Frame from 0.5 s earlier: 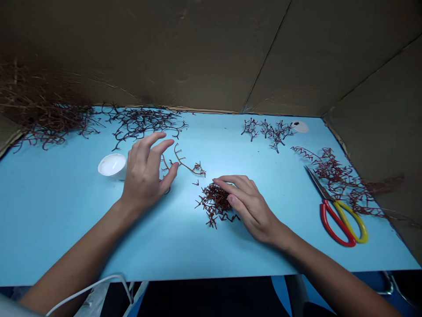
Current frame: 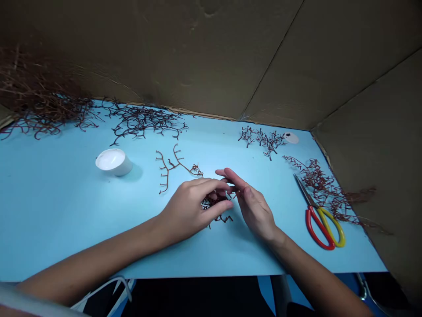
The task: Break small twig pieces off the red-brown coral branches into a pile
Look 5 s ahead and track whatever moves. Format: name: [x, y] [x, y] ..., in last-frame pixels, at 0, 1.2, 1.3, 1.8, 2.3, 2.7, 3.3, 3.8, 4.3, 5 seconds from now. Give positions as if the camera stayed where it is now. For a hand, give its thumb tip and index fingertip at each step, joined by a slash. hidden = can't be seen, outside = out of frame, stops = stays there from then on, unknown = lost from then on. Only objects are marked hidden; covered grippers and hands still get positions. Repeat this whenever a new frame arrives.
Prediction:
left hand: [231, 201]/[232, 196] [224, 195]/[227, 198] [228, 201]/[231, 200] [230, 201]/[234, 204] [229, 202]/[234, 202] [232, 207]/[233, 210] [224, 200]/[225, 199] [216, 195]/[220, 191] [224, 209]/[222, 186] [228, 227]/[226, 187]
right hand: [243, 186]/[222, 171] [239, 189]/[220, 174] [238, 190]/[221, 175] [235, 192]/[217, 179] [233, 196]/[229, 196] [233, 203]/[231, 206] [246, 186]/[244, 189] [162, 141]/[163, 143] outside [238, 164]/[232, 164]

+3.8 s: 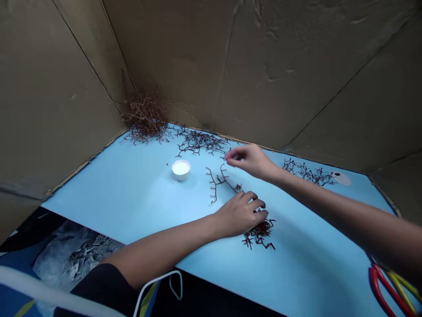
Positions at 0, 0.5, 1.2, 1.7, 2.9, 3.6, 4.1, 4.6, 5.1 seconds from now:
red-brown forked coral branch: [220, 182] [220, 182] [220, 182] [230, 182] [239, 187] [243, 213] [227, 202] [232, 210] [234, 212]
left hand: [260, 215]/[263, 213] [269, 231]/[266, 209] [272, 250]/[271, 210] [229, 181]/[230, 174] [245, 184]/[249, 188] [264, 219]/[246, 227] [241, 201]/[229, 211] [245, 208]/[234, 217] [241, 209]/[229, 216]
right hand: [223, 160]/[224, 161] [148, 111]/[143, 109] [289, 191]/[281, 190] [247, 178]/[239, 176] [251, 196]/[254, 203] [292, 216]/[283, 230] [266, 211]/[258, 207] [277, 212]/[264, 203] [283, 221]/[275, 226]

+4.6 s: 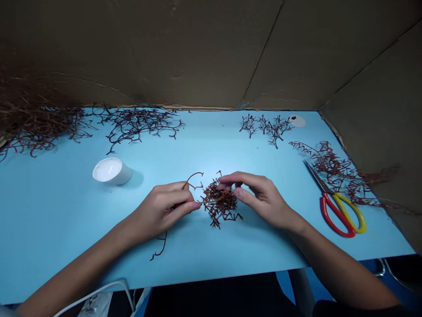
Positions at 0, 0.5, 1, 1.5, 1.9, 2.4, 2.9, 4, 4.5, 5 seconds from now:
red-brown forked coral branch: [185, 204] [184, 209] [187, 208] [196, 213] [165, 208] hidden hidden hidden hidden hidden
red-brown coral branch with curved stem: [349, 183] [349, 183] [349, 183] [349, 183] [349, 183] [349, 183] [349, 183] [349, 183] [349, 183] [396, 113]
red-brown bushy coral branch: [324, 159] [324, 159] [324, 159] [324, 159] [324, 159] [324, 159] [324, 159] [324, 159] [324, 159] [343, 141]
left hand: [195, 200]/[184, 215] [188, 204]/[173, 221] [203, 207]/[195, 219] [207, 220]/[198, 230] [177, 207]/[173, 222] outside [186, 155]/[185, 152] unknown
right hand: [231, 191]/[216, 184] [238, 201]/[231, 208] [237, 192]/[217, 183] [221, 213]/[218, 217] [251, 179]/[240, 174] [242, 185]/[234, 186] [247, 186]/[239, 194] [288, 162]/[279, 162] [327, 149]/[317, 146] outside/[401, 103]

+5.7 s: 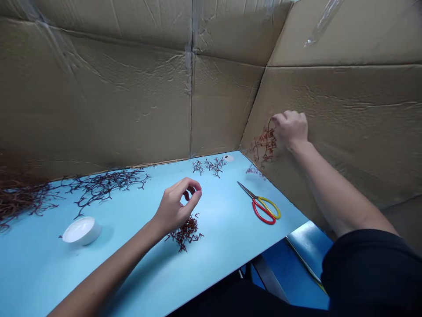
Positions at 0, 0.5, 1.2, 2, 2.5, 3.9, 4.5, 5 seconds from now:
red-brown coral branch with curved stem: [268, 139] [268, 133] [247, 90] [174, 214] [207, 219] [206, 195] [194, 200] [188, 203]
red-brown bushy coral branch: [260, 153] [254, 167] [240, 176] stops
left hand: [199, 191]/[199, 194] [197, 185]/[196, 189] [187, 170]/[185, 169] [176, 203]/[177, 207] [179, 215]/[165, 237] [180, 217]/[172, 232] [183, 217]/[178, 212] [186, 201]/[184, 209]
right hand: [275, 123]/[273, 130] [266, 129]/[262, 134] [255, 92]/[251, 97] [175, 214]/[185, 222] [196, 204]/[212, 211] [202, 187]/[207, 197] [193, 197]/[196, 206] [183, 203]/[186, 209]

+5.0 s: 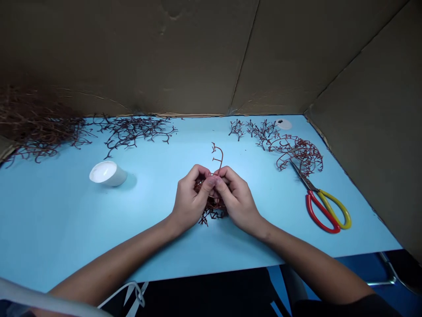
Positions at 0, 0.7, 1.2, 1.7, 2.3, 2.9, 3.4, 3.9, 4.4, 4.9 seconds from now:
red-brown coral branch with curved stem: [217, 176] [242, 168] [228, 171] [222, 173] [223, 179] [250, 182] [254, 185] [234, 181] [233, 182] [273, 160]
left hand: [216, 174]/[211, 182] [183, 158]/[175, 184] [215, 190]/[207, 194] [197, 183]/[199, 189] [210, 176]/[194, 190] [219, 192]/[197, 212] [215, 192]/[196, 216] [200, 176]/[209, 198] [201, 178]/[194, 197] [201, 175]/[194, 196]
right hand: [212, 176]/[213, 184] [243, 157]/[248, 167] [223, 165]/[228, 173] [215, 174]/[219, 181] [214, 180]/[225, 198] [241, 176]/[269, 199] [250, 176]/[273, 202] [230, 174]/[241, 198] [230, 178]/[241, 201] [281, 147]/[285, 176]

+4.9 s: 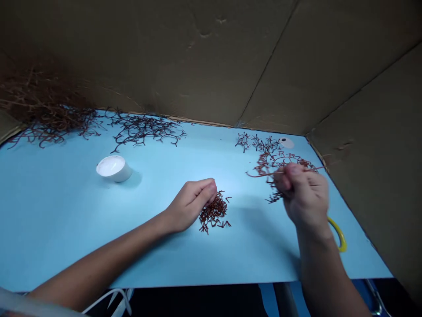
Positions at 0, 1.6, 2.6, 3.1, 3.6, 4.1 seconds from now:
red-brown coral branch with curved stem: [284, 176] hidden [232, 200] [232, 195] [261, 184] [251, 189]
left hand: [213, 181]/[203, 201] [205, 194]/[187, 211] [223, 199]/[222, 194] [212, 192]/[214, 194] [214, 191]/[211, 196] [222, 202]/[215, 218]

